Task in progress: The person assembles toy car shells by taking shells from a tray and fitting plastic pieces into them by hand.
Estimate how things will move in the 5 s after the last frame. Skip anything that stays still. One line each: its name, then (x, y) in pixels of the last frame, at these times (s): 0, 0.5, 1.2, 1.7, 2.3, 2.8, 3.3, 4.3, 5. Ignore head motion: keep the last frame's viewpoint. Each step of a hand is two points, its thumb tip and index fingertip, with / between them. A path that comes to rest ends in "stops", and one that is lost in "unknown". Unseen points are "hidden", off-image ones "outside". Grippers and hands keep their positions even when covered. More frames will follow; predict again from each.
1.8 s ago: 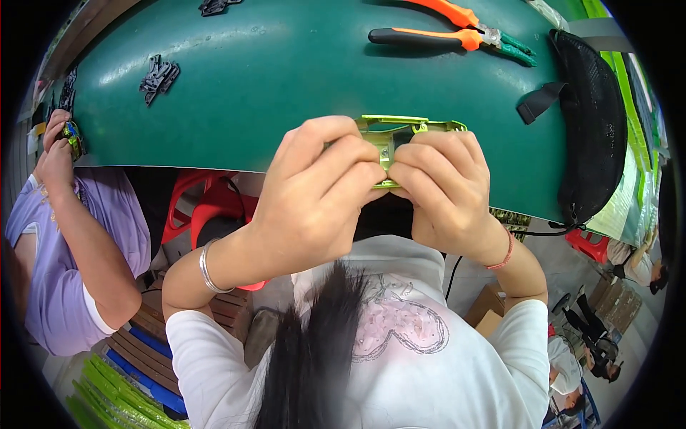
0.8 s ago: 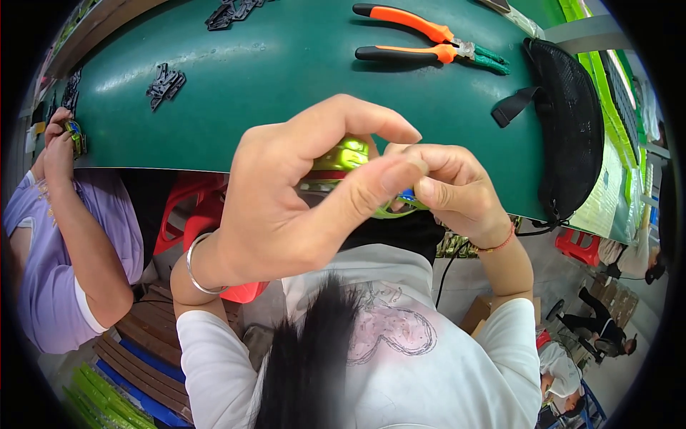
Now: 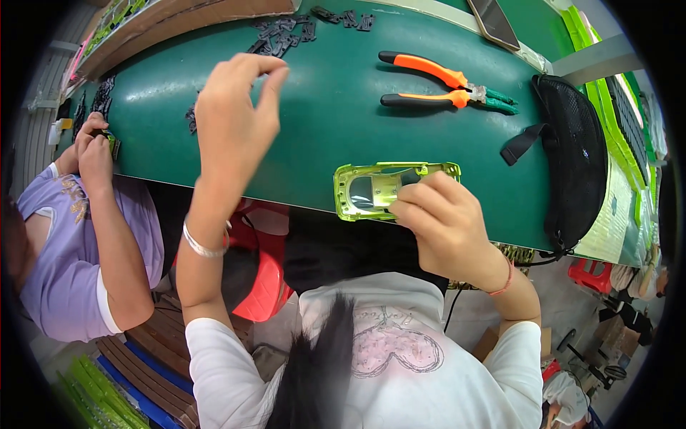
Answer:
lime green toy car shell: (397, 191) (393, 187) (385, 185) (392, 189) (395, 191) (401, 197) (401, 201) (378, 203) (377, 201)
small black plastic piece: hidden hidden hidden (398, 171) (400, 169) (410, 170) (400, 173) (380, 179) hidden
left hand: (282, 75)/(277, 70) (272, 53)/(266, 53) (359, 180)/(364, 174) (377, 176)/(374, 172) (383, 177)/(381, 173) (386, 167)/(395, 161) (383, 171)/(395, 169) (361, 181)/(358, 177) (358, 177)/(357, 172)
right hand: (410, 221)/(403, 211) (426, 182)/(428, 154) (418, 172)/(417, 166) (417, 173)/(415, 164) (414, 174)/(423, 171) (419, 175)/(421, 175) (413, 183)/(416, 181) (395, 187)/(403, 181) (395, 181)/(403, 177)

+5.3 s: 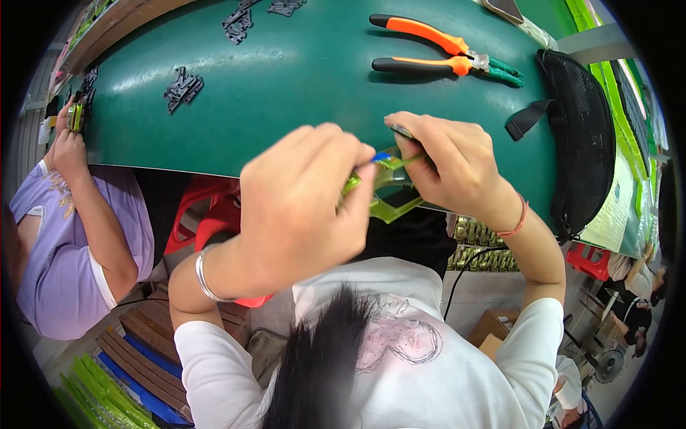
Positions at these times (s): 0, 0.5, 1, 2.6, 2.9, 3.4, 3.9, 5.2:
lime green toy car shell: (388, 182) (512, 152) (490, 126) hidden hidden hidden outside hidden
left hand: (354, 164)/(362, 157) (380, 154)/(388, 140) (371, 106)/(390, 86) unknown
right hand: (400, 142)/(396, 122) (439, 159)/(403, 114) (469, 98)/(385, 115) (427, 122)/(394, 84) (396, 153)/(377, 130) (408, 154)/(384, 146) (415, 152)/(391, 147) (407, 141)/(389, 138)

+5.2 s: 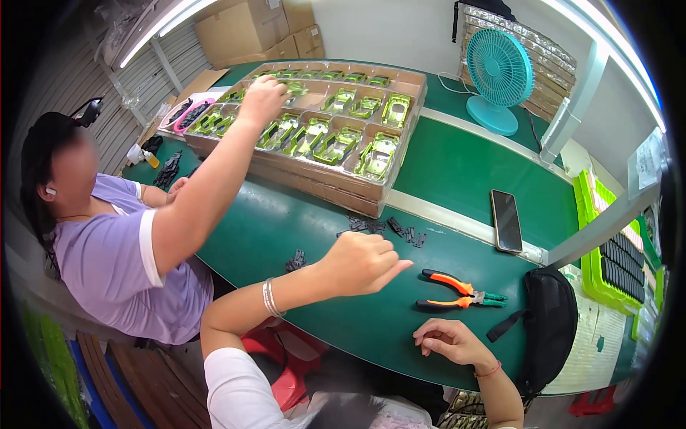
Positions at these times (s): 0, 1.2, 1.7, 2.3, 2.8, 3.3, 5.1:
lime green toy car shell: hidden hidden hidden hidden hidden (400, 166) (411, 345)
large compartment tray of car shells: (311, 118) (314, 124) (344, 138) (344, 138) (359, 136) (306, 200) (306, 200)
left hand: (408, 265)/(378, 270) (409, 198)/(415, 175) (374, 284)/(383, 295) (350, 276)/(365, 272) (322, 177)/(317, 166) (412, 171)/(394, 153) (297, 266)/(304, 253)
right hand: (425, 343)/(416, 339) (419, 341)/(410, 338) (420, 347)/(412, 342) (419, 350)/(412, 343) (420, 348)/(414, 341) (417, 347)/(411, 342) (425, 363)/(427, 351)

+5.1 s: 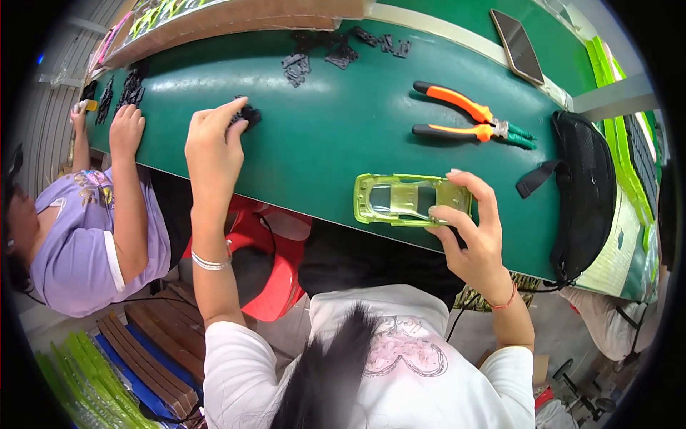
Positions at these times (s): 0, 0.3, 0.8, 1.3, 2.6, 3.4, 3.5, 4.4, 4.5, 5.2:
lime green toy car shell: (413, 201) (407, 205) (405, 228) (403, 227) (405, 232) (406, 231) (406, 231) (413, 218) (414, 218) (421, 241)
small black plastic piece: hidden (251, 116) (412, 238) (409, 241) (412, 246) hidden hidden hidden hidden hidden
left hand: (237, 122)/(239, 102) (250, 122)/(255, 100) (382, 244)/(402, 241) (387, 241)/(396, 237) (391, 269)/(403, 244) (389, 257)/(393, 245) (401, 254)/(401, 249) (395, 248)/(404, 237) (398, 247)/(406, 237) (441, 171)/(442, 178)
right hand: (435, 227)/(437, 209) (435, 230)/(432, 222) (432, 249)/(432, 248) (429, 252)/(431, 249) (424, 269)/(422, 258) (419, 265)/(422, 258) (418, 271)/(420, 260) (421, 256)/(421, 243) (421, 254)/(421, 242) (465, 220)/(440, 237)

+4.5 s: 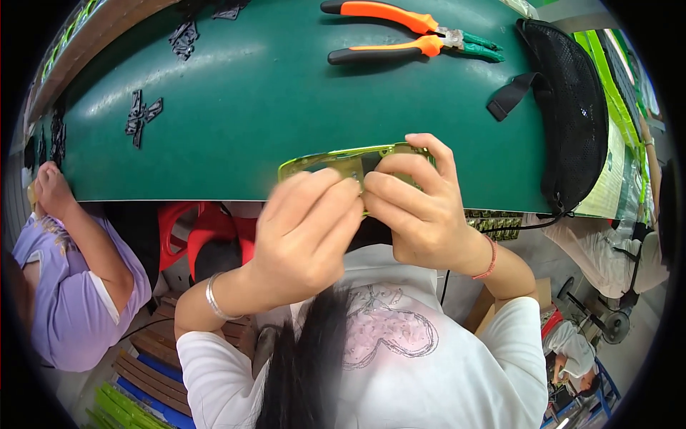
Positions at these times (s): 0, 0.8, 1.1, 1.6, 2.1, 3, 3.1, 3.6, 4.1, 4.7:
lime green toy car shell: (358, 169) (359, 205) (358, 169) (353, 161) (351, 157) (340, 153) (347, 157) (353, 153) (360, 155) (372, 158)
small black plastic piece: hidden hidden hidden hidden (224, 67) (351, 168) (350, 151) (351, 135) (356, 135) (370, 133)
left hand: (346, 210)/(351, 196) (351, 98)/(373, 111) (330, 173)/(333, 141) (176, 34)/(178, 21) (234, 72)/(242, 54) (333, 178)/(338, 159) (326, 165)/(329, 151) (328, 146)/(317, 149) (330, 138)/(329, 146) (343, 132)/(342, 147)
right hand: (379, 211)/(374, 198) (419, 162)/(388, 191) (387, 206)/(382, 195) (374, 193)/(363, 181) (384, 145)/(374, 123) (368, 168)/(370, 161) (372, 160)/(373, 156) (382, 125)/(376, 115) (380, 132)/(378, 123) (381, 133)/(389, 128)

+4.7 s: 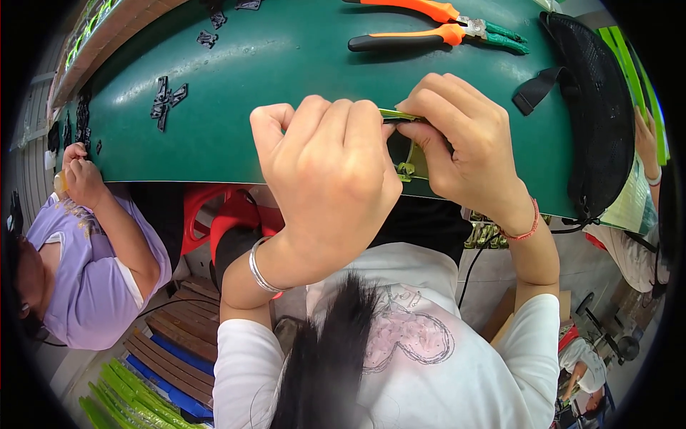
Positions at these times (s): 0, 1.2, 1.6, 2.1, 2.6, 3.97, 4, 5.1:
lime green toy car shell: (399, 147) (381, 149) (382, 142) (383, 162) (382, 165) (380, 176) (380, 182) (438, 204)
small black plastic piece: (397, 121) (395, 121) (384, 115) (388, 136) (388, 138) hidden hidden hidden
left hand: (370, 120)/(368, 133) (362, 125)/(365, 111) (348, 127)/(348, 104) (358, 132)/(372, 118) (351, 141)/(361, 128) (379, 220)/(371, 121) (388, 252)/(372, 117) (405, 248)/(422, 213)
right hand: (408, 122)/(416, 116) (406, 124)/(404, 115) (407, 126)/(417, 118) (412, 138)/(410, 130) (411, 145)/(408, 132) (401, 158)/(401, 144) (403, 158)/(404, 143) (445, 156)/(449, 134)

